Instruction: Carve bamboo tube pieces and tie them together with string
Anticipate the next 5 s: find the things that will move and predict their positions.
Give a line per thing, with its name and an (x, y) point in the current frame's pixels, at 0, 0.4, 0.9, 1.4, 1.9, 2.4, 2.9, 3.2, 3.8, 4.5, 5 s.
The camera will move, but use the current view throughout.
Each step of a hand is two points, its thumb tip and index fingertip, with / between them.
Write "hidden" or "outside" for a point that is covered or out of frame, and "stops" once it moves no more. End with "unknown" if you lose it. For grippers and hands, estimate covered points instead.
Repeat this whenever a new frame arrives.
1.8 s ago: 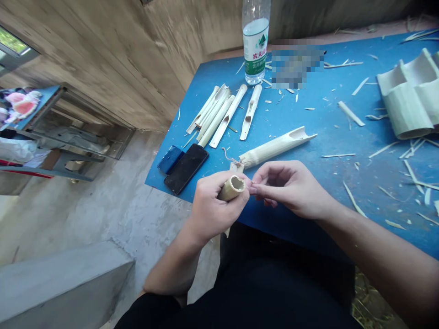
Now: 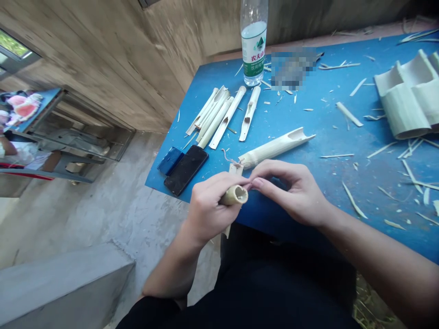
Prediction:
greenish bamboo tube with slanted end: (235, 195) (237, 197) (233, 196) (228, 188) (214, 180) (224, 189) (218, 190) (218, 195) (204, 183) (194, 202) (228, 207)
piece of twine: (250, 185) (252, 186) (253, 180) (256, 171) (242, 180) (250, 181) (252, 198) (251, 173) (245, 180) (248, 187) (257, 163)
thin copper threading wire: hidden hidden (259, 190) (258, 188) (243, 183) hidden hidden hidden hidden hidden hidden
left hand: (249, 190)/(255, 185) (252, 191)/(257, 188) (248, 192)/(249, 191) (245, 186)/(245, 185) (241, 175)/(236, 177) (249, 188)/(242, 173) (247, 193)/(243, 178) (246, 189)/(241, 192) (234, 174)/(231, 183) (199, 183)/(203, 185) (228, 178)/(239, 181)
right hand: (250, 184)/(249, 189) (249, 182)/(254, 189) (252, 175)/(262, 181) (267, 158)/(271, 169) (248, 187)/(242, 177) (254, 176)/(245, 170) (252, 181)/(242, 176) (251, 177)/(244, 168) (260, 163)/(257, 156) (252, 177)/(248, 178) (254, 180)/(251, 182)

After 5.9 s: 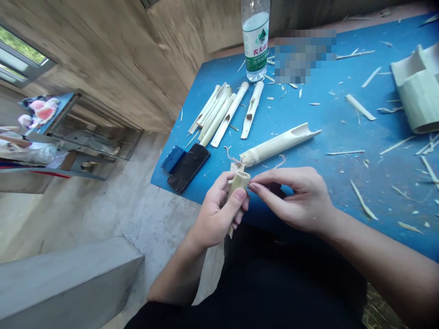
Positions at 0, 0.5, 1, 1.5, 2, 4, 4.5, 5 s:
greenish bamboo tube with slanted end: (237, 192) (233, 191) (235, 195) (234, 193) (235, 187) hidden (232, 217) (235, 203)
piece of twine: (276, 164) (253, 191) (252, 191) (251, 192) (250, 193) (272, 178) (271, 179) (256, 174)
thin copper threading wire: hidden hidden hidden hidden hidden (244, 213) (241, 216) (241, 201)
left hand: (242, 188)/(245, 181) (248, 195)/(248, 184) (246, 201)/(252, 181) (241, 196)/(252, 191) (238, 189)/(249, 178) unknown
right hand: (253, 185)/(250, 190) (246, 184)/(246, 183) (246, 183)/(246, 180) (248, 185)/(250, 191) (250, 179)/(249, 182) (255, 217)/(248, 216) (259, 220)/(246, 218) (250, 204)/(247, 211)

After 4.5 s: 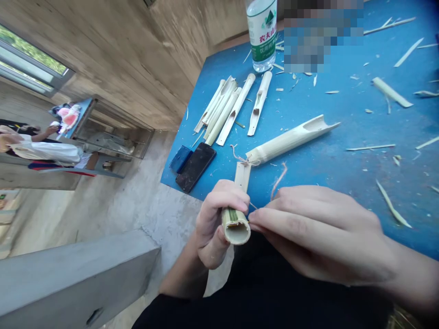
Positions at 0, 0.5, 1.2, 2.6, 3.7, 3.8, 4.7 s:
greenish bamboo tube with slanted end: (235, 224) (239, 207) (229, 192) (255, 290) outside outside outside
piece of twine: (278, 183) (261, 177) (257, 229) hidden outside outside outside
thin copper threading wire: (246, 222) (245, 205) hidden hidden outside outside outside
left hand: (233, 243)/(245, 214) (238, 217)/(244, 195) (215, 191)/(230, 170) (241, 274)/(243, 269) outside outside outside
right hand: (265, 227)/(250, 225) (255, 209)/(252, 216) (260, 182)/(261, 177) (245, 312)/(248, 289) outside outside outside

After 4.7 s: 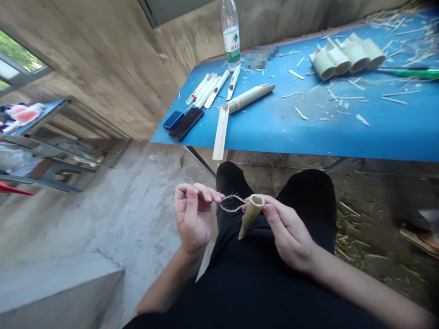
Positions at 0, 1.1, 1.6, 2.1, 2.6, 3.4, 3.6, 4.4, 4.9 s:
greenish bamboo tube with slanted end: (251, 216) (278, 199) (287, 196) (321, 178) (318, 136) (272, 124) (274, 124) (285, 116) (293, 111)
piece of twine: (233, 203) (237, 221) (241, 200) (292, 170) (305, 99) (253, 91) (260, 79) (237, 103) (225, 102)
flat bamboo strip with holes: (221, 134) (221, 134) (221, 134) (221, 134) (221, 134) (221, 134) (221, 134) (218, 119) (215, 117)
thin copper threading wire: (221, 200) (197, 246) (206, 181) hidden hidden hidden hidden hidden (274, 86)
left hand: (193, 187)/(200, 195) (131, 309)/(163, 300) (184, 175)/(183, 181) (265, 110)/(263, 115) (315, 97)/(314, 84) (246, 103)/(245, 99) (247, 105)/(245, 103) (224, 123)/(214, 119) (220, 121)/(217, 113)
right hand: (264, 205)/(244, 200) (295, 176)/(262, 178) (307, 171)/(274, 178) (349, 142)/(311, 154) (350, 71)/(315, 94) (274, 60)/(267, 84) (282, 32)/(280, 61) (221, 88)/(224, 96) (228, 103)/(223, 102)

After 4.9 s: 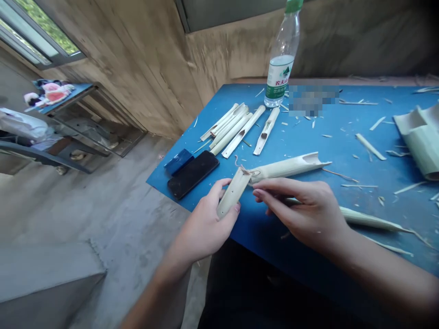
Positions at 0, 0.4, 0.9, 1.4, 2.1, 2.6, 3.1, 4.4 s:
piece of twine: (254, 187) (247, 199) (249, 208) (246, 209) (245, 210) (246, 208) hidden hidden
flat bamboo strip with holes: (233, 193) (241, 205) (243, 206) stops
left hand: (239, 204)/(238, 183) (248, 216)/(245, 192) (249, 214)/(247, 191) (248, 215)/(234, 183) (247, 216)/(233, 182) (248, 216)/(235, 182) (251, 214)/(246, 190) (246, 215)/(245, 200)
right hand: (258, 193)/(251, 185) (260, 200)/(253, 201) (255, 210)/(258, 217) (257, 211)/(255, 217) (256, 213)/(254, 219) (256, 209)/(258, 218) (255, 209)/(253, 217) (256, 211)/(251, 217)

